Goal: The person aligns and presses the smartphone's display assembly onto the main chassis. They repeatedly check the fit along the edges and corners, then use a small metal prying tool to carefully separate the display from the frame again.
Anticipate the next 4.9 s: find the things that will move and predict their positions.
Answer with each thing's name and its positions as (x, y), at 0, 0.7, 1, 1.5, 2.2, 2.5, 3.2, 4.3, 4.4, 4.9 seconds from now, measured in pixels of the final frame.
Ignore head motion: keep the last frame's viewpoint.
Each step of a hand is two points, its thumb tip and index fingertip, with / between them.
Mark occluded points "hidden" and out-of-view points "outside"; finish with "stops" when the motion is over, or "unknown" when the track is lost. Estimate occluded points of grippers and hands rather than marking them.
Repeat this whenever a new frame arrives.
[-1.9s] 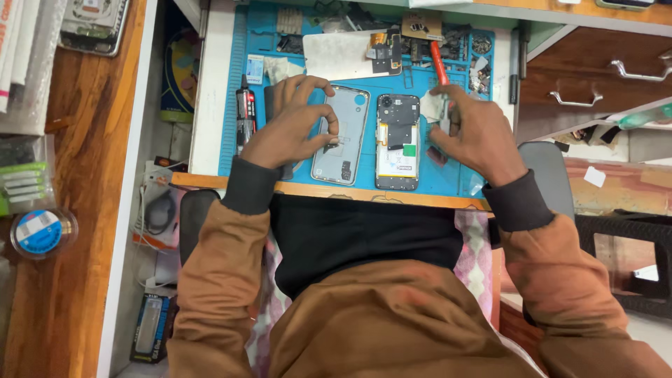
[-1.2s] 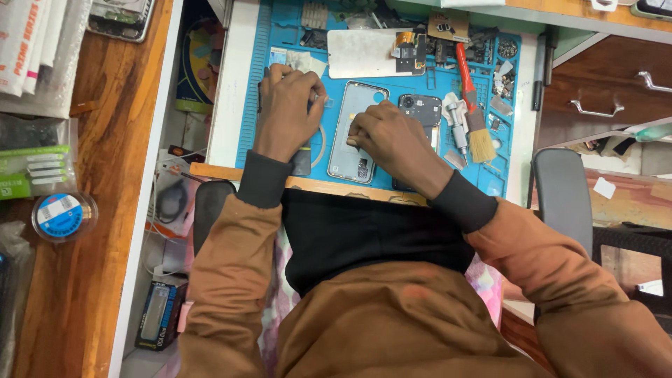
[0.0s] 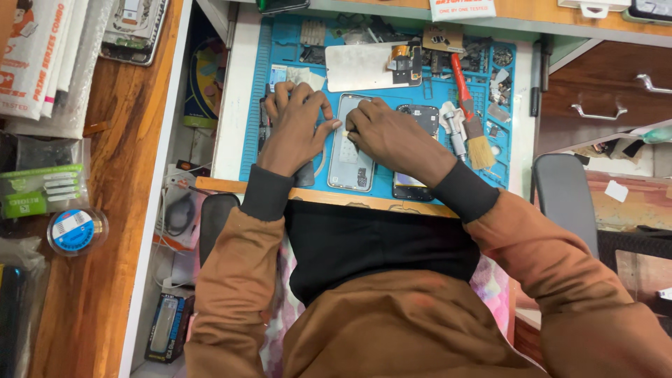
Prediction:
phone back cover: (352, 149) (352, 149) (353, 141) (332, 100) (452, 148) (466, 150) (441, 143) (444, 147) (445, 147) (457, 143)
opened black phone body: (416, 147) (416, 147) (416, 147) (416, 147) (416, 147) (408, 159) (427, 159) (424, 162) (424, 162) (419, 156)
small SIM cards: (348, 134) (346, 128) (392, 107) hidden hidden hidden (341, 144) stops
left hand: (340, 126)/(327, 117) (340, 120)/(329, 112) (338, 115)/(331, 109) (308, 79)/(289, 49) (406, 131)/(386, 74) (402, 134)/(391, 106) (379, 95)/(423, 84) (419, 153)/(413, 97) (424, 157)/(415, 94) (418, 152)/(404, 89)
right hand: (350, 138)/(355, 127) (347, 135)/(353, 124) (395, 110)/(403, 106) (360, 140)/(358, 132) (457, 149)/(415, 137) (444, 155)/(439, 144) (423, 165)/(426, 144) (429, 164)/(418, 150) (432, 162)/(421, 149) (440, 178)/(438, 132)

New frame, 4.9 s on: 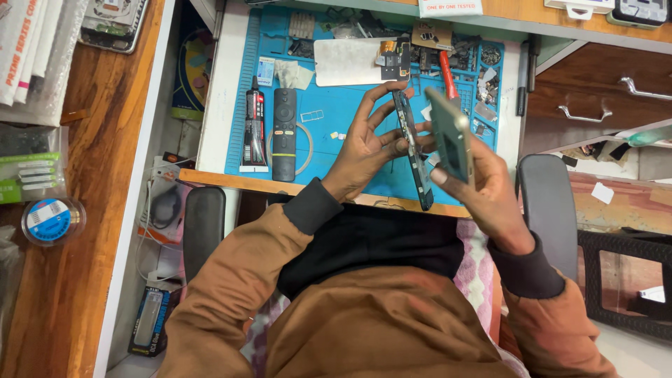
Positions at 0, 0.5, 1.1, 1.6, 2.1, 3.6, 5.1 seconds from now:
phone back cover: (452, 139) (451, 146) (460, 139) (411, 136) (404, 140) (399, 138) (418, 138)
opened black phone body: (413, 149) (410, 152) (407, 151) (408, 151) (398, 146) (390, 142) (396, 134)
left hand: (412, 146)/(399, 82) (409, 146)/(399, 86) (406, 145)/(394, 88) (410, 153)/(393, 94) (403, 150)/(398, 89) (396, 147)/(393, 87) (419, 163)/(392, 77)
right hand: (433, 174)/(433, 127) (429, 182)/(431, 130) (461, 166)/(450, 119) (413, 166)/(415, 122) (400, 172)/(408, 126) (399, 174)/(407, 121) (418, 202)/(418, 128)

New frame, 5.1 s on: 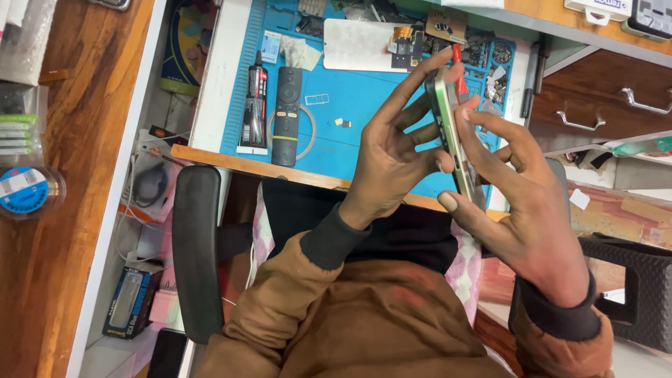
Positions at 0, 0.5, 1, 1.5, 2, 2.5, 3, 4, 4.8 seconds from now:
phone back cover: (456, 136) (455, 128) (451, 131) (475, 129) (474, 118) (485, 107) (542, 87) (485, 124) (466, 98)
opened black phone body: (442, 131) (446, 128) (443, 131) (440, 139) (448, 125) (466, 121) (479, 129) (449, 107) (454, 98)
left hand: (457, 165)/(434, 66) (458, 159)/(432, 69) (456, 160)/(433, 71) (464, 189)/(451, 48) (479, 168)/(449, 32) (488, 170)/(458, 26) (485, 161)/(454, 29) (477, 167)/(448, 28) (474, 141)/(445, 38)
right hand: (444, 204)/(456, 126) (449, 186)/(459, 121) (441, 193)/(451, 123) (450, 199)/(491, 115) (461, 188)/(489, 97) (490, 176)/(505, 95) (529, 162)/(551, 78) (476, 191)/(510, 110) (480, 157)/(475, 98)

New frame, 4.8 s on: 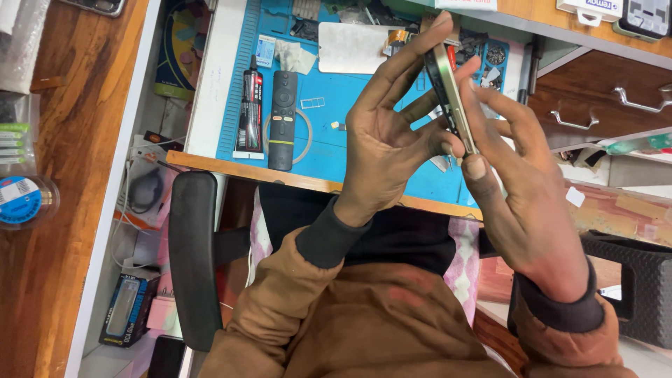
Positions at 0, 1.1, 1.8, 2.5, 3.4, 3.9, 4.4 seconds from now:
phone back cover: (455, 100) (432, 98) (412, 117) (396, 109) (409, 124) (425, 120) (407, 128)
opened black phone body: (443, 100) (428, 101) (407, 119) (392, 117) (398, 137) (391, 154) (392, 154)
left hand: (464, 143)/(432, 41) (452, 120)/(409, 58) (397, 121)/(378, 62) (381, 124)/(361, 70) (414, 136)/(362, 88) (379, 140)/(334, 93) (382, 140)/(339, 84)
right hand: (470, 158)/(463, 99) (451, 136)/(456, 96) (423, 168)/(417, 114) (424, 166)/(420, 134) (435, 177)/(434, 140) (472, 156)/(472, 113) (445, 171)/(409, 153)

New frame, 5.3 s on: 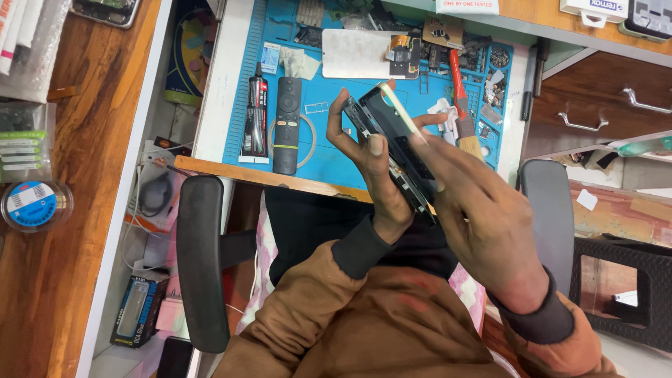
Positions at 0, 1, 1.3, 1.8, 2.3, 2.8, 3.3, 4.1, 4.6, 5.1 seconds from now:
phone back cover: (399, 128) (377, 141) (379, 140) (378, 140) (396, 134) (392, 130) (386, 138) (393, 134) (391, 134) (402, 137)
opened black phone body: (388, 160) (375, 148) (376, 147) (375, 147) (385, 157) (381, 149) (380, 148) (385, 146) (385, 139) (396, 140)
left hand: (377, 137)/(343, 95) (356, 139)/(346, 86) (360, 136)/(346, 86) (357, 135)/(345, 84) (352, 147)/(342, 88) (357, 142)/(342, 87) (376, 133)/(349, 84) (369, 127)/(363, 80) (374, 138)/(365, 75) (379, 142)/(384, 82)
right hand: (435, 183)/(421, 139) (405, 186)/(399, 154) (409, 188)/(402, 158) (406, 188)/(400, 158) (433, 171)/(429, 144) (422, 180)/(404, 160) (413, 185)/(422, 153) (415, 184)/(419, 151) (405, 187)/(409, 153) (419, 192)/(421, 164)

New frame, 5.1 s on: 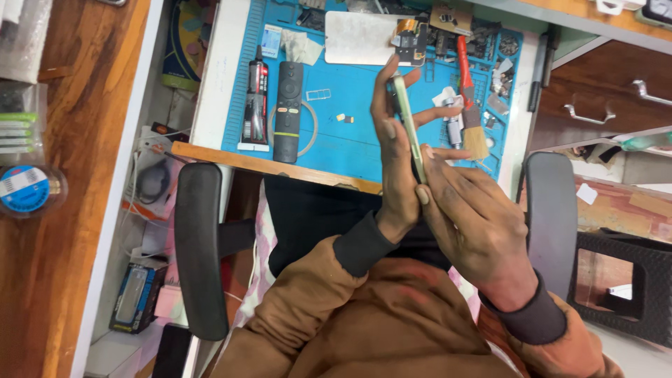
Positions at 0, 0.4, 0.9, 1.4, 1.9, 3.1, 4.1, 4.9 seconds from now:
phone back cover: (408, 128) (392, 122) (409, 106) (406, 110) (433, 94) (523, 99) (479, 108) (492, 111)
opened black phone body: (402, 131) (383, 124) (386, 113) (385, 123) (373, 144) (378, 178) (390, 186) (380, 182)
left hand: (385, 133)/(390, 71) (357, 96)/(347, 58) (344, 94)/(375, 71) (383, 102)/(363, 64) (369, 140)/(355, 69) (355, 199)/(373, 132) (371, 222)/(386, 150) (352, 210)/(377, 132)
right hand: (425, 186)/(428, 156) (407, 200)/(418, 155) (426, 188)/(438, 152) (443, 181)/(446, 151) (481, 168)/(503, 142) (467, 186)/(478, 164) (413, 219)/(473, 141) (478, 178)/(526, 151)

